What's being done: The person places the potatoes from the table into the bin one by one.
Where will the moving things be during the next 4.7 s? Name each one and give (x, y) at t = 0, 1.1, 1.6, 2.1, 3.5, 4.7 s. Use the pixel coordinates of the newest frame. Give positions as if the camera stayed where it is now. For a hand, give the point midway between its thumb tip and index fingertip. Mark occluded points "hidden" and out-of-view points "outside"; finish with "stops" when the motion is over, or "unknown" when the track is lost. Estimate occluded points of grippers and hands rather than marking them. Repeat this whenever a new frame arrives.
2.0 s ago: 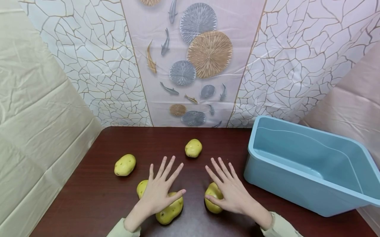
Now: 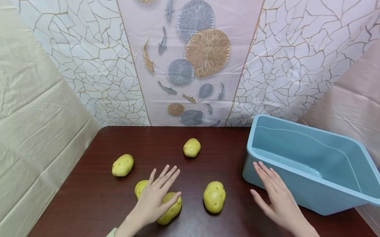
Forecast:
left hand: (184, 180) (193, 187) unknown
right hand: (256, 178) (316, 172) (349, 172) (357, 170) (348, 163) (339, 159)

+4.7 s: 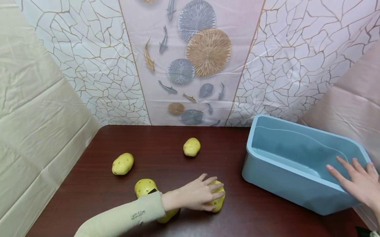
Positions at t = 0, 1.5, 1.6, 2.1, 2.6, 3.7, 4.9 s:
large yellow potato: (214, 196) (214, 196) (214, 196) (215, 197) (215, 197) (215, 195) (218, 187)
left hand: (224, 199) (224, 206) (224, 207) (223, 207) (222, 207) (223, 204) (227, 196)

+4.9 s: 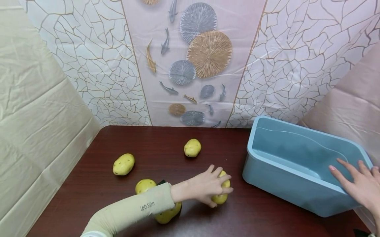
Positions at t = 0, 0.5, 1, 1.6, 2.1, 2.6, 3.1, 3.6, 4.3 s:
large yellow potato: (219, 188) (223, 184) (230, 178) (241, 169) (247, 163) (257, 154) (263, 149) (268, 142) (277, 140)
left hand: (228, 197) (232, 193) (238, 188) (250, 179) (257, 173) (268, 165) (274, 159) (279, 151) (288, 149)

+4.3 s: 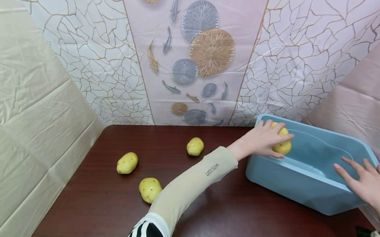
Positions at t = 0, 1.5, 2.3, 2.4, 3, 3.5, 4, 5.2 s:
large yellow potato: (280, 138) (280, 140) (271, 156) (271, 156) hidden hidden hidden hidden
left hand: (291, 147) (291, 147) (295, 144) (295, 144) (290, 142) (280, 142) (268, 144) (248, 149)

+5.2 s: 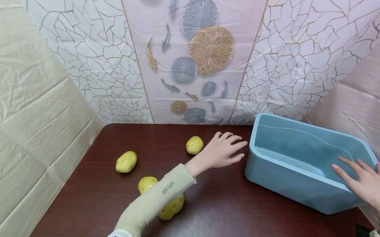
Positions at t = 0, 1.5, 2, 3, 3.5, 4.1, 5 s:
left hand: (247, 148) (219, 142) (214, 136) (210, 134) (207, 138) (207, 143) (207, 146)

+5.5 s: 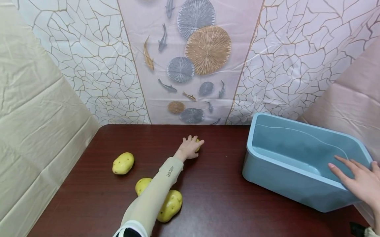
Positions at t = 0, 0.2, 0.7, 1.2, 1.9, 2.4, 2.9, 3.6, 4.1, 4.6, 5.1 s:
small yellow potato: (193, 145) (193, 145) (193, 145) (194, 146) (193, 146) (193, 146) (193, 146) (193, 146) (198, 145) (203, 143) (210, 142)
left hand: (205, 147) (204, 147) (203, 146) (202, 148) (203, 148) (203, 148) (202, 148) (203, 147) (206, 145) (211, 145) (218, 144)

